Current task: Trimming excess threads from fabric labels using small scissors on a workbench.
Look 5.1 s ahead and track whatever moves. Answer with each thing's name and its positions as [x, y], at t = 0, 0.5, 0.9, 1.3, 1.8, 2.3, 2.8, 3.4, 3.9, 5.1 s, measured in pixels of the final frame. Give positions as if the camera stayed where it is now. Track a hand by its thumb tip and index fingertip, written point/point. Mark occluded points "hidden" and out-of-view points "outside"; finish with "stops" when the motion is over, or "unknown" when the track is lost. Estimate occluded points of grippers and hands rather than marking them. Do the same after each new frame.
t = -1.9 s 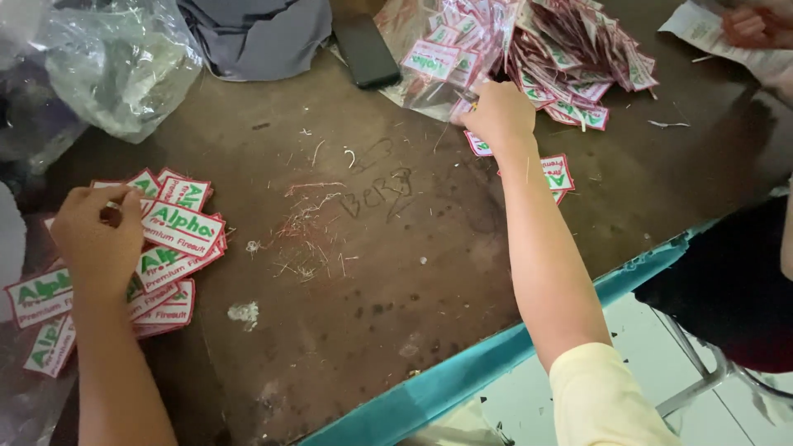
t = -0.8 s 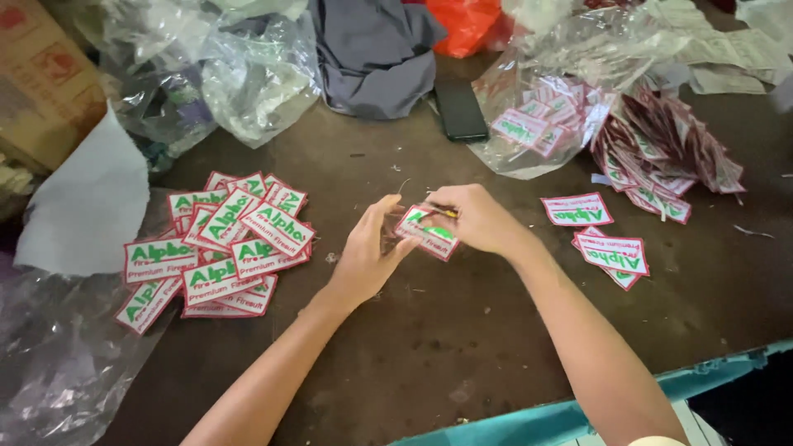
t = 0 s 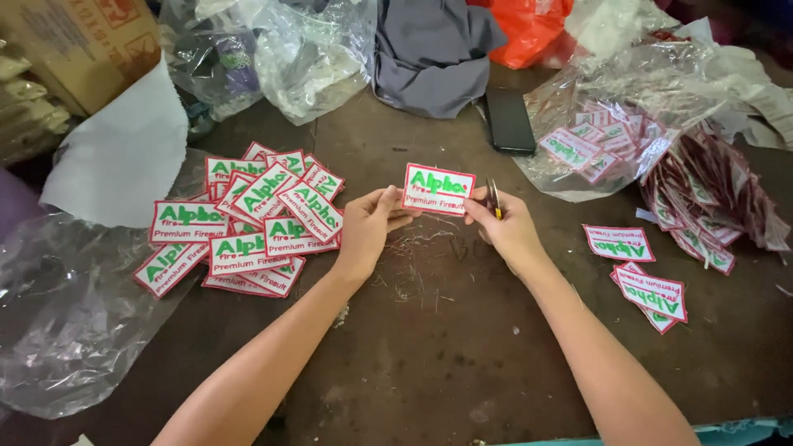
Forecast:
small thread snips: [494, 199] [492, 201] [495, 199] [492, 201] [491, 202] [470, 205] [442, 212] [447, 206] [444, 205] [452, 204]
left hand: [394, 188]/[411, 192] [404, 192]/[410, 191] [389, 185]/[402, 193] [390, 182]/[392, 171] [388, 182]/[398, 187] [408, 193]/[414, 191] [416, 198]/[423, 193] [416, 201]/[423, 199] stops
right hand: [463, 202]/[465, 204] [462, 203]/[465, 207] [467, 201]/[469, 207] [470, 202]/[468, 209] [468, 203]/[468, 211] [457, 213]/[482, 190] [439, 223]/[453, 209] [444, 218]/[457, 209] [444, 217]/[452, 213] [452, 214]/[455, 208]

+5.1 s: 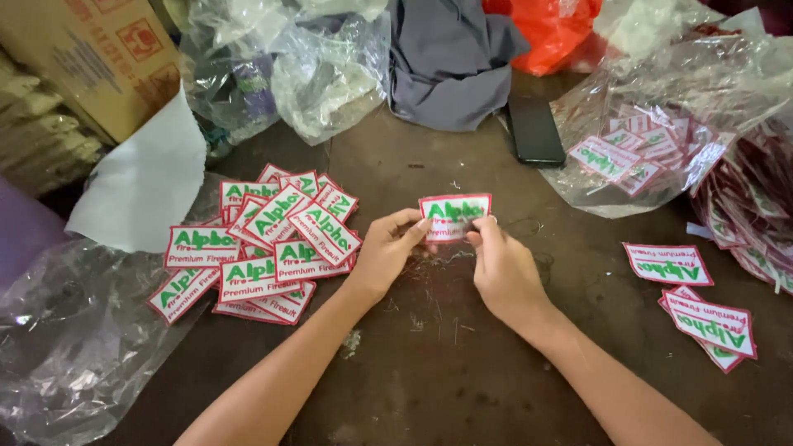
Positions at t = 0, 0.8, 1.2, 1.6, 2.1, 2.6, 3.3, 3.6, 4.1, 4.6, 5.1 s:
red-bordered Alpha fabric label: [455, 218] [451, 218] [454, 222] [452, 207] [451, 200] [455, 198] [463, 209] [462, 210] [463, 211] [457, 210] [455, 202]
small thread snips: [471, 224] [454, 232] [450, 234] [462, 231] [458, 230] [458, 228] [458, 235] [454, 233] [458, 231] [462, 235] [470, 226]
right hand: [470, 235]/[475, 228] [456, 247]/[467, 235] [459, 251]/[467, 241] [472, 242]/[480, 238] [472, 239]/[479, 236] [468, 239]/[476, 232] [456, 246]/[473, 233] [453, 249]/[472, 234] [463, 241]/[477, 234] [463, 248]/[473, 240] [478, 235]/[482, 229]

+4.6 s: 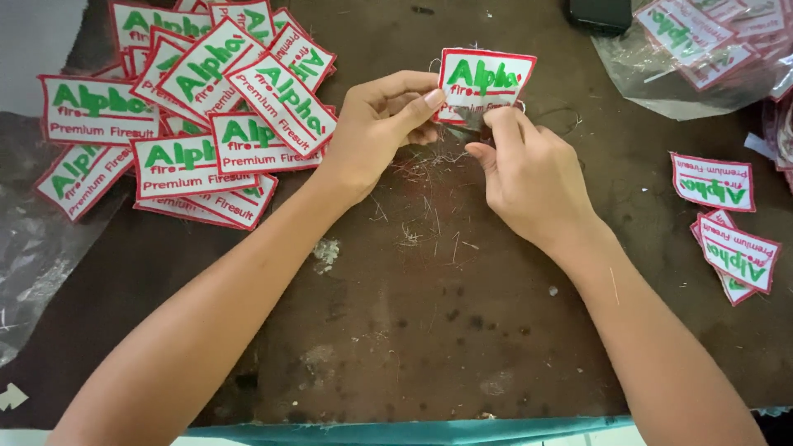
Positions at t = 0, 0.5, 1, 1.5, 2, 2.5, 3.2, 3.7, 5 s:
red-bordered Alpha fabric label: [484, 87] [484, 72] [487, 64] [487, 64] [485, 93] [494, 106] [489, 99] [492, 92] [456, 79]
small thread snips: [480, 124] [493, 112] [477, 122] [472, 120] [486, 115] [484, 113] [474, 117] [512, 98] [484, 113]
left hand: [440, 97]/[450, 89] [438, 91]/[439, 90] [443, 96]/[451, 85] [446, 102]/[453, 90] [443, 105]/[453, 89] [452, 127]/[465, 105] [452, 121]/[459, 91] [448, 118]/[453, 81] [460, 117]/[463, 106]
right hand: [477, 142]/[493, 132] [501, 127]/[510, 119] [471, 140]/[498, 121] [471, 141]/[496, 124] [482, 128]/[510, 113] [478, 135]/[505, 114] [475, 137]/[497, 122] [508, 111]/[524, 103] [477, 134]/[501, 126]

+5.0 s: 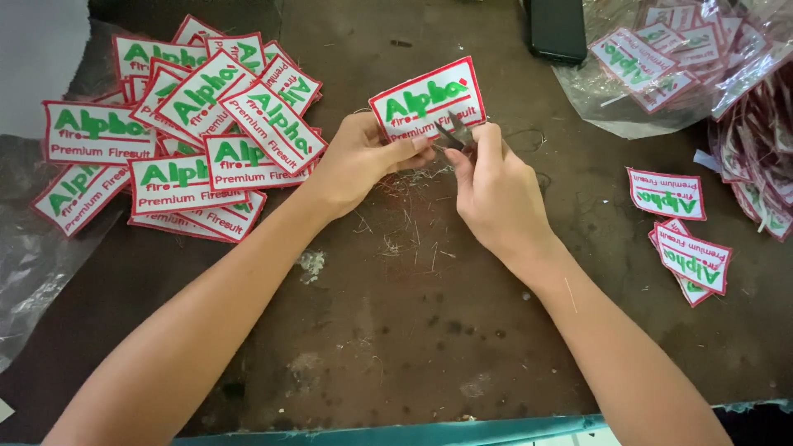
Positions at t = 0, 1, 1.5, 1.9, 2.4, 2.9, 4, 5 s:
red-bordered Alpha fabric label: [429, 104] [428, 103] [432, 110] [442, 117] [442, 119] [453, 118] [453, 98] [453, 125]
small thread snips: [456, 134] [448, 137] [463, 132] [463, 134] [456, 137] [476, 139] [471, 163] [465, 137]
left hand: [433, 138]/[436, 128] [433, 139]/[434, 130] [429, 139]/[427, 127] [424, 139]/[429, 132] [426, 141]/[432, 136] [422, 135]/[437, 133] [415, 125]/[432, 120] [430, 140]/[439, 127]
right hand: [450, 153]/[471, 145] [446, 154]/[464, 151] [455, 150]/[480, 138] [455, 149]/[481, 137] [453, 152]/[474, 148] [443, 151]/[473, 123] [444, 160]/[448, 140] [453, 145]/[482, 131]

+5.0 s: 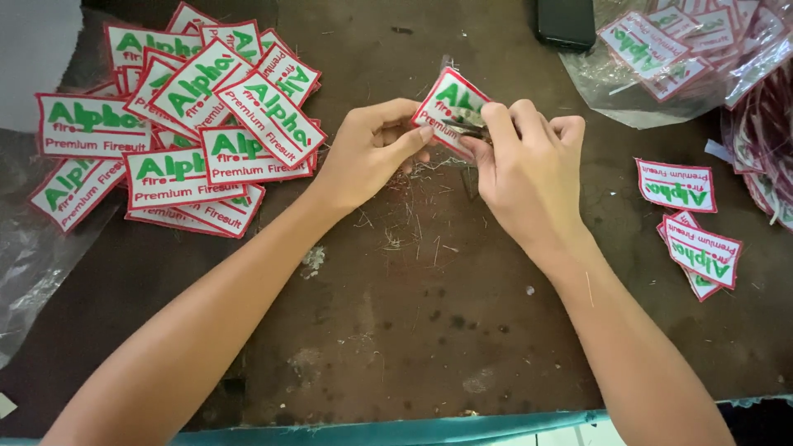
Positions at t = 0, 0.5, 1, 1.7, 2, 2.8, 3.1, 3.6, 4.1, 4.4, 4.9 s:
red-bordered Alpha fabric label: [456, 114] [456, 125] [454, 118] [449, 146] [448, 159] [446, 154] [446, 157] [444, 162] [443, 163] [448, 157] [453, 135]
small thread snips: [468, 126] [461, 127] [456, 129] [477, 119] [474, 122] [470, 134] [466, 133] [472, 126] [475, 119] [499, 104] [471, 123]
left hand: [432, 130]/[442, 116] [431, 138]/[446, 132] [426, 127]/[439, 120] [419, 125]/[434, 103] [418, 137]/[437, 111] [415, 135]/[437, 111] [418, 135]/[439, 110] [417, 136]/[443, 105] [418, 133]/[446, 103] [415, 131]/[439, 101] [424, 124]/[437, 109]
right hand: [456, 135]/[486, 120] [453, 144]/[479, 136] [445, 150]/[474, 138] [468, 133]/[498, 124] [462, 137]/[493, 132] [457, 145]/[483, 148] [458, 146]/[484, 148] [465, 137]/[488, 139] [468, 135]/[491, 137] [498, 115]/[505, 124] [464, 137]/[491, 123]

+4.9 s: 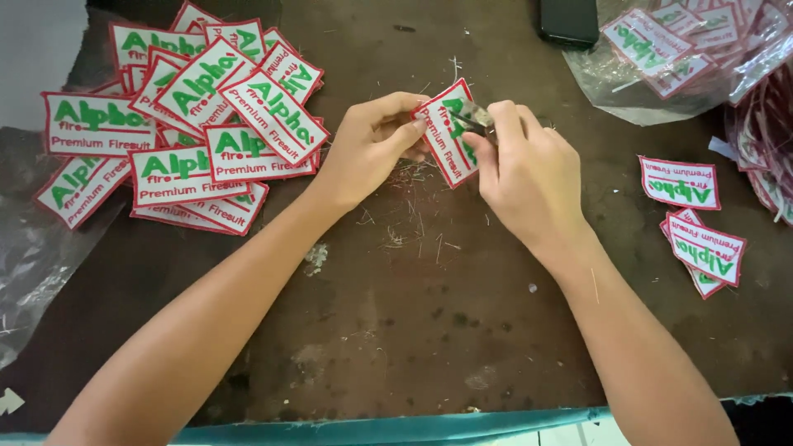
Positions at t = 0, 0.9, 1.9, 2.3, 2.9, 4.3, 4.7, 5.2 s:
red-bordered Alpha fabric label: [455, 133] [457, 117] [460, 101] [460, 103] [468, 101] [452, 88] [449, 90] [453, 101]
small thread snips: [473, 120] [455, 133] stops
right hand: [466, 135]/[493, 120] [446, 152]/[465, 136] [447, 153]/[472, 150] [445, 155]/[470, 151] stops

